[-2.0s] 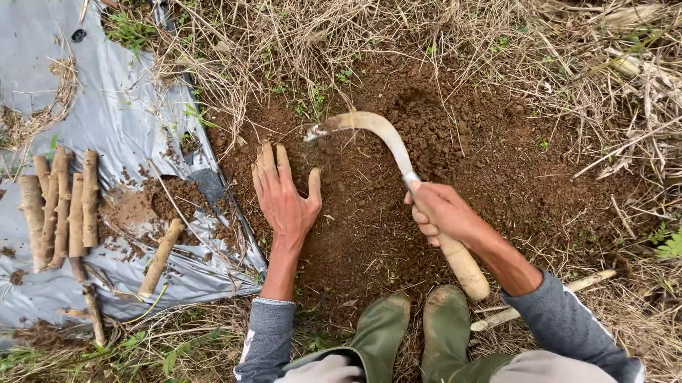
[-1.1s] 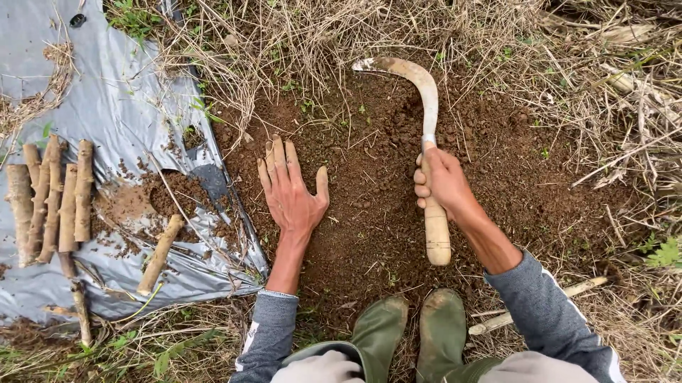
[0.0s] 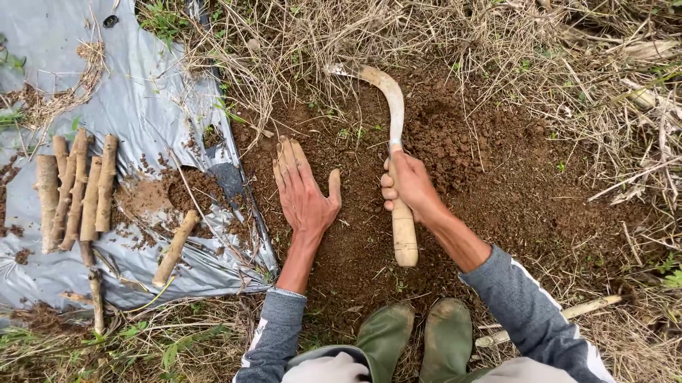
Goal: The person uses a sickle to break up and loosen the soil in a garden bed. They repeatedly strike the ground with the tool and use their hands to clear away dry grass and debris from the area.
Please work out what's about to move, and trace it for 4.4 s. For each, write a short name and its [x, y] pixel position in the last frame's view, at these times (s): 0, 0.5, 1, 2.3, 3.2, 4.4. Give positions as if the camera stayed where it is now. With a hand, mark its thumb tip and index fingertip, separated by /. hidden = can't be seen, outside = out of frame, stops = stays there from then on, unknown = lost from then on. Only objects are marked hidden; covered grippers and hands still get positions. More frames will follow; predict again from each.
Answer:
sickle with wooden handle: [395, 143] [419, 149] [413, 160] [421, 136] [364, 146] [364, 144]
left hand: [336, 171]/[296, 143] [336, 172]/[299, 142] [336, 173]/[301, 142] [328, 153]/[295, 124] stops
right hand: [397, 155]/[383, 167] [417, 160]/[405, 176] [417, 201]/[391, 212] [404, 173]/[389, 182] [372, 179]/[359, 197] [376, 180]/[363, 199]

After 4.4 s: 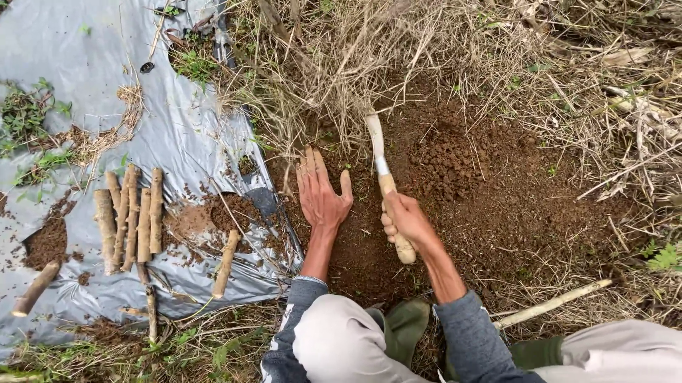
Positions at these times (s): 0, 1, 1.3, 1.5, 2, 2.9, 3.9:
sickle with wooden handle: [380, 163] [388, 164] [358, 168] [342, 148] [337, 149] [343, 122] [321, 130]
bundle of dry grass: [325, 85] [328, 99] [310, 102] [301, 104] [295, 109] [300, 105] [299, 101]
left hand: [347, 173]/[317, 151] [346, 175]/[311, 153] [332, 176]/[296, 159] [326, 177]/[289, 162] [316, 178]/[280, 164] stops
right hand: [392, 193]/[382, 209] [393, 194]/[383, 210] [373, 195]/[370, 213] [353, 172]/[351, 192] [351, 174]/[350, 192] [348, 149]/[345, 167] [332, 150]/[335, 168]

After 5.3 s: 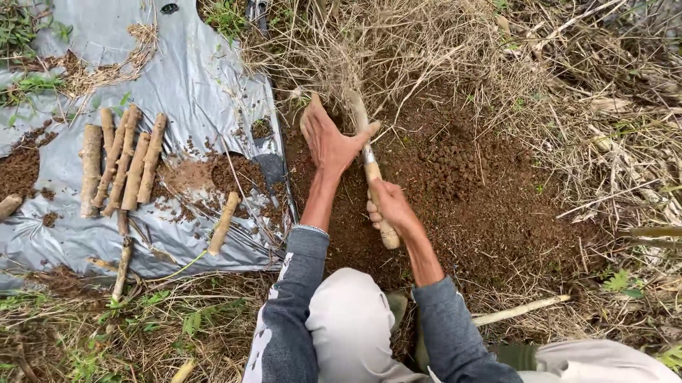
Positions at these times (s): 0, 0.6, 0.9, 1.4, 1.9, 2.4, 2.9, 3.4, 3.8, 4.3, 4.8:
sickle with wooden handle: [367, 151] [374, 127] [368, 138] [384, 174] [416, 166] [398, 170] [391, 172] [384, 173] [382, 174] [394, 174] [408, 173]
bundle of dry grass: [346, 69] [338, 105] [325, 121] [335, 125] [357, 125] [325, 129] stops
left hand: [379, 124]/[313, 89] [328, 152]/[332, 135] [301, 158]/[310, 146] [279, 121]/[298, 76] [323, 157]/[332, 153] [265, 127]/[252, 109] [254, 128]/[261, 137] [254, 129]/[261, 140] [261, 130]/[263, 141] [251, 119]/[254, 124] [318, 180]/[304, 143]
right hand: [376, 177]/[370, 196] [379, 161]/[375, 173] [379, 167]/[375, 184] [389, 208]/[385, 221] [415, 200]/[403, 212] [400, 203]/[391, 218] [393, 204]/[386, 218] [386, 203]/[379, 219] [385, 204]/[379, 219] [393, 206]/[386, 220] [406, 206]/[397, 218]

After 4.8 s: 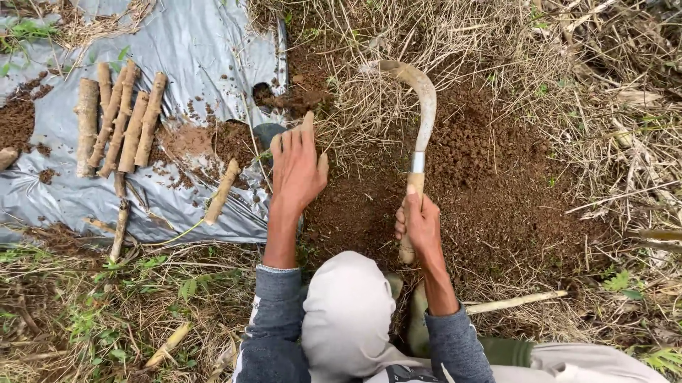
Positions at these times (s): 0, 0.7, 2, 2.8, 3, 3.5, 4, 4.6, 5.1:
sickle with wooden handle: [419, 159] [446, 160] [421, 172] [422, 162] [418, 158] [391, 151] [406, 112] [387, 97] [377, 86]
bundle of dry grass: [360, 115] [372, 106] [373, 148] [372, 153] [370, 149] [355, 146] [362, 150] [359, 155] [359, 155]
left hand: [323, 159]/[311, 118] [320, 153]/[332, 139] [358, 174]/[371, 164] [338, 184]/[357, 143] [337, 180]/[356, 139] [350, 175]/[342, 138] [359, 174]/[341, 136] [365, 186]/[343, 148] [368, 181]/[346, 146]
right hand: [413, 193]/[403, 205] [432, 194]/[420, 202] [423, 200]/[409, 216] [426, 193]/[410, 206] [419, 184]/[404, 199] [397, 191]/[394, 187] [402, 140]/[392, 156] [395, 124]/[388, 143] [386, 115]/[380, 132]

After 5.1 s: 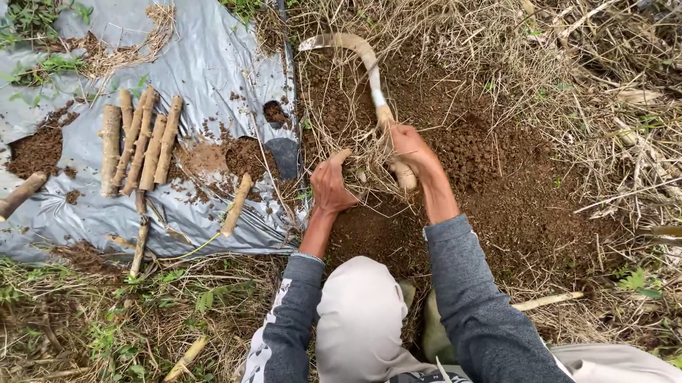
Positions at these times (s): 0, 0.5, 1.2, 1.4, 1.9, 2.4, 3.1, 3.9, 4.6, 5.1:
sickle with wooden handle: [377, 96] [420, 174] [397, 183] [413, 183] [457, 170] [402, 182] [439, 173] [443, 225] [495, 249] [513, 301]
bundle of dry grass: [362, 162] [369, 161] [347, 84] [355, 78] [405, 180] [376, 208] [378, 187] [387, 214] [404, 264] [466, 306]
left hand: [372, 186]/[350, 153] [371, 190]/[348, 155] [366, 106]/[284, 62] [376, 102]/[302, 59] [382, 190]/[392, 174] [359, 214]/[366, 195] [368, 204]/[345, 161] [381, 222]/[362, 204] [383, 283]/[403, 263] [421, 297]/[443, 273]
right hand: [387, 122]/[382, 139] [410, 208]/[405, 215] [404, 215]/[400, 230] [408, 214]/[403, 226] [448, 199]/[433, 210] [410, 209]/[411, 229] [451, 203]/[452, 214] [447, 241]/[451, 249] [491, 265]/[493, 270] [524, 323]/[534, 328]

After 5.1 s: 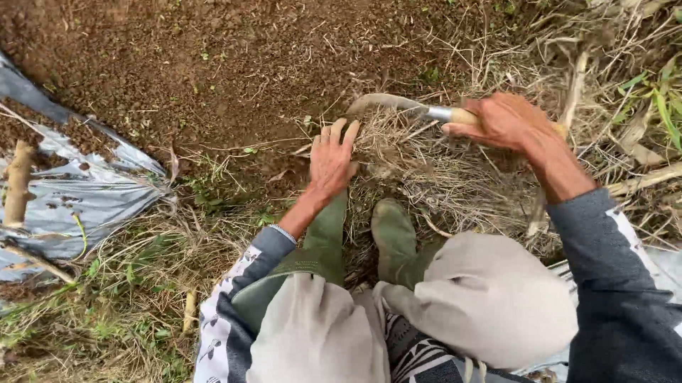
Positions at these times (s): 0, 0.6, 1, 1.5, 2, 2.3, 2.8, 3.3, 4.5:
sickle with wooden handle: [438, 112] [546, 136] [498, 134] [529, 135] [535, 143] [520, 86] outside outside outside
bundle of dry grass: [392, 147] [469, 141] [430, 126] [466, 127] [451, 111] stops
left hand: [353, 161]/[354, 124] [422, 150]/[407, 101] [391, 127]/[388, 101] [411, 124]/[436, 96] [415, 144]/[419, 106] [372, 85]/[375, 81] outside outside outside
right hand: [456, 132]/[475, 130] [540, 168]/[550, 172] [497, 165]/[508, 168] [513, 156]/[517, 164] [521, 171]/[525, 178] [511, 129]/[517, 129] outside outside [372, 6]/[366, 34]

